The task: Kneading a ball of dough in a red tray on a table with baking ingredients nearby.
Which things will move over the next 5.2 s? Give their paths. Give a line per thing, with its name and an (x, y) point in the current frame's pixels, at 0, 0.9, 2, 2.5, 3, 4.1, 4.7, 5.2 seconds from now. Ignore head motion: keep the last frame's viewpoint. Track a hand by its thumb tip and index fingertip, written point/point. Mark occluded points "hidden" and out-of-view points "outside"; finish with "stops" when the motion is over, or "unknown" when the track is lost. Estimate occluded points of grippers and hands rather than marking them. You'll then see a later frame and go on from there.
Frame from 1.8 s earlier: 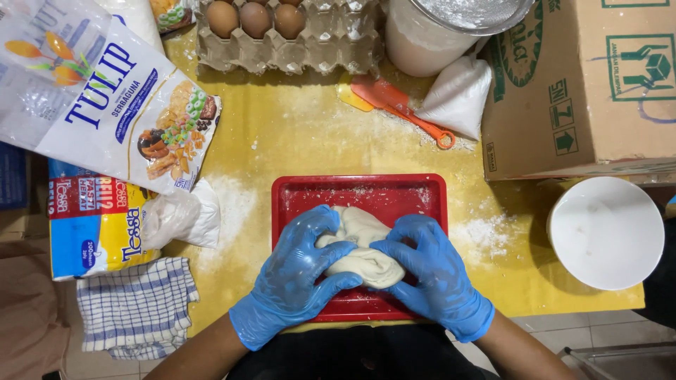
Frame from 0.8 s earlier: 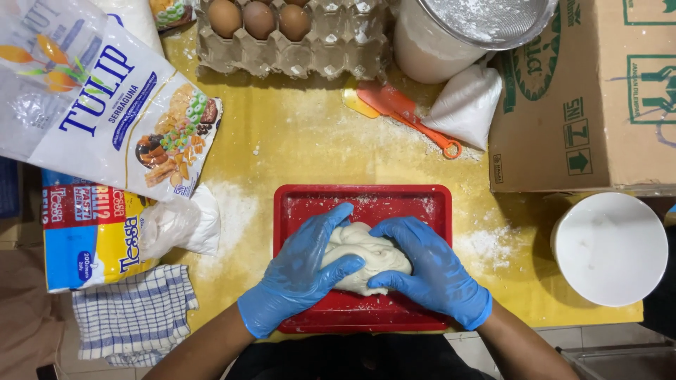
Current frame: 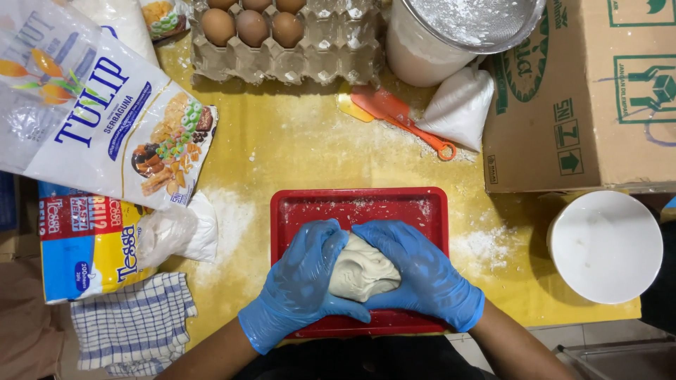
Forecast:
ball of white dough: (360, 267) (357, 274) (354, 278) (352, 270) (353, 263) (352, 268) (356, 273) (358, 281)
left hand: (375, 324)/(343, 234) (366, 315)/(352, 237) (348, 263)/(335, 232) (362, 301)/(343, 225) (304, 262)/(305, 222) (345, 322)/(342, 228) (344, 267)/(353, 227) (348, 293)/(355, 242)
right hand: (357, 306)/(360, 232) (358, 307)/(363, 235) (382, 268)/(380, 242) (354, 306)/(365, 229) (404, 266)/(400, 221) (372, 297)/(367, 231) (361, 286)/(360, 227) (359, 299)/(368, 252)

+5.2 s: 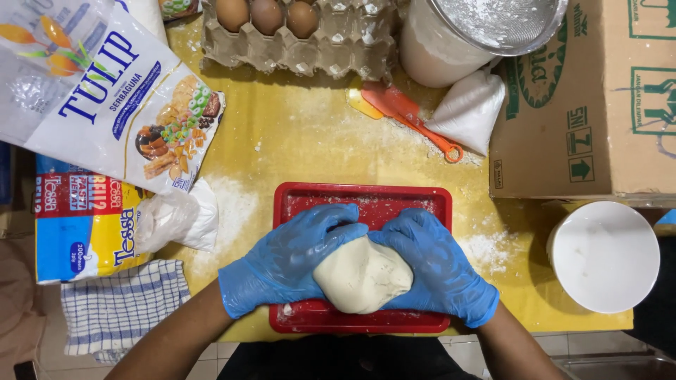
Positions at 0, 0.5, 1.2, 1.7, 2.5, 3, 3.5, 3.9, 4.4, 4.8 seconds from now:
ball of white dough: (362, 274) (363, 249) (367, 262) (367, 270) (367, 266) (366, 263) (365, 268) (364, 264) (360, 274) (363, 278)
left hand: (351, 286)/(361, 236) (355, 271)/(341, 207) (351, 298)/(348, 226) (353, 299)/(361, 259) (358, 301)/(371, 256) (340, 288)/(334, 234) (365, 316)/(356, 240) (361, 296)/(355, 231) (358, 285)/(354, 238) (362, 284)/(355, 252)
right hand: (363, 293)/(374, 246) (384, 274)/(396, 222) (383, 289)/(394, 234) (377, 294)/(374, 260) (379, 294)/(378, 258) (388, 293)/(414, 243) (372, 309)/(386, 247) (364, 303)/(372, 236) (372, 293)/(379, 243) (372, 293)/(374, 262)

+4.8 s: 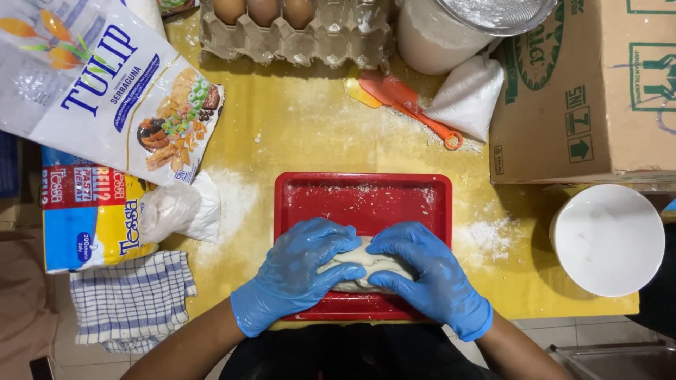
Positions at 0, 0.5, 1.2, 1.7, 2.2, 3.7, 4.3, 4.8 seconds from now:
left hand: (363, 271)/(355, 238) (353, 277)/(348, 237) (348, 270)/(344, 243) (319, 278)/(325, 242) (334, 278)/(337, 237) (330, 292)/(338, 240) (348, 316)/(338, 234) (395, 312)/(353, 223)
right hand: (372, 278)/(373, 248) (394, 263)/(386, 241) (384, 257)/(384, 242) (400, 282)/(394, 250) (385, 267)/(384, 246) (405, 301)/(420, 242) (403, 295)/(408, 250) (379, 295)/(371, 257)

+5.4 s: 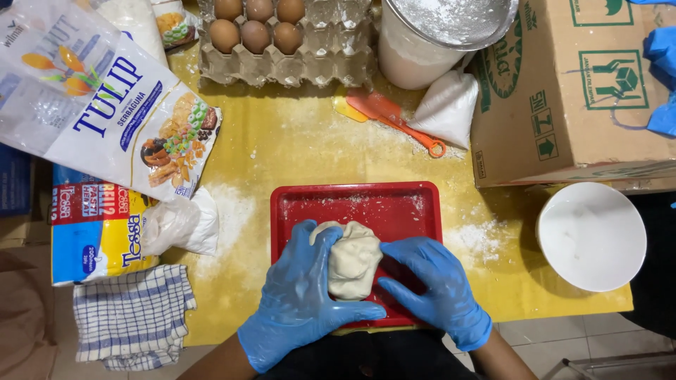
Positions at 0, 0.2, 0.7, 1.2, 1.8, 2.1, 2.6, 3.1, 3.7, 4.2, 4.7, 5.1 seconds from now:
ball of white dough: (348, 260) (346, 256) (370, 290) (358, 276) (364, 262) (362, 261) (367, 259) (359, 260) (362, 258) (363, 268) stops
left hand: (379, 313)/(338, 227) (375, 289)/(341, 221) (365, 326)/(358, 288) (355, 321)/(348, 247) (361, 279)/(347, 246) (362, 292)/(346, 234) (370, 268)/(358, 248) (366, 265)/(357, 234) (371, 300)/(360, 228) (367, 282)/(357, 250) (360, 321)/(345, 230) (362, 299)/(354, 246)
right hand: (381, 279)/(384, 250) (385, 279)/(377, 253) (404, 350)/(396, 238) (362, 301)/(374, 246) (358, 280)/(379, 260) (377, 302)/(378, 242) (380, 263)/(374, 249) (380, 281)/(381, 244) (354, 288)/(362, 227) (364, 286)/(370, 250) (358, 293)/(362, 240) (362, 284)/(363, 246)

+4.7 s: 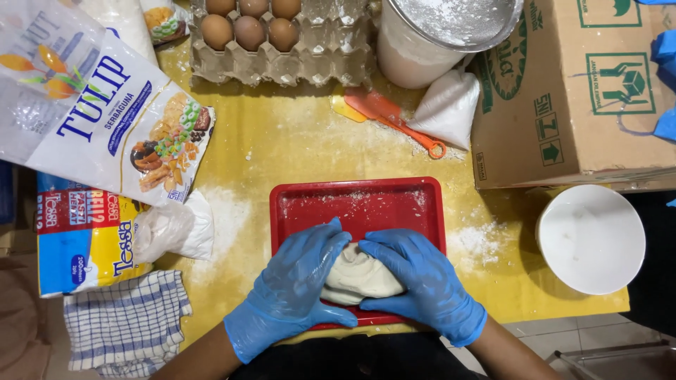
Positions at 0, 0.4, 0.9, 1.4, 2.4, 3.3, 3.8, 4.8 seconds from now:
ball of white dough: (361, 273) (362, 269) (358, 266) (366, 262) (361, 293) (361, 268) (363, 269) (360, 264)
left hand: (361, 328)/(345, 235) (363, 306)/(354, 251) (361, 280)/(347, 233) (372, 293)/(350, 224) (374, 312)/(363, 239) (356, 281)/(351, 237) (341, 271)/(357, 255) (356, 268)/(343, 248)
right hand: (359, 300)/(363, 245) (363, 290)/(364, 251) (373, 281)/(374, 238) (363, 279)/(387, 260) (398, 342)/(393, 223) (367, 290)/(374, 241) (371, 274)/(376, 255) (363, 266)/(368, 229)

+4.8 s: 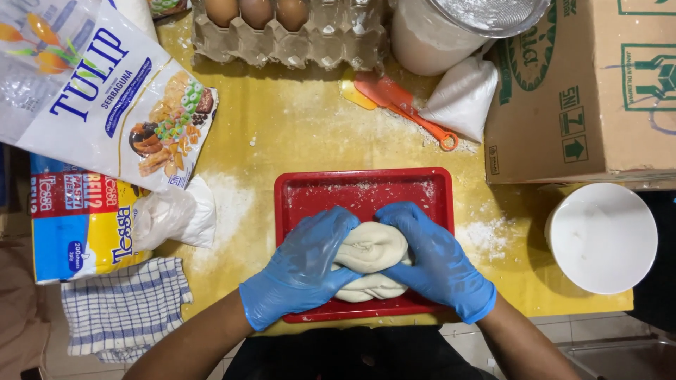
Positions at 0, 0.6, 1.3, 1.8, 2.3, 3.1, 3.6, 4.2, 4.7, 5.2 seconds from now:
left hand: (366, 264)/(353, 243) (353, 293)/(352, 219) (356, 282)/(352, 227) (358, 279)/(362, 235) (361, 268)/(357, 244) (378, 292)/(359, 219) (385, 290)/(358, 247) (381, 286)/(356, 247) (368, 265)/(353, 242) (372, 295)/(370, 233)
right hand: (373, 262)/(379, 224) (390, 292)/(392, 221) (386, 288)/(386, 234) (378, 299)/(386, 233) (376, 293)/(381, 238) (363, 287)/(375, 222) (368, 270)/(380, 246) (367, 291)/(378, 251) (376, 287)/(381, 234) (386, 241)/(390, 230)

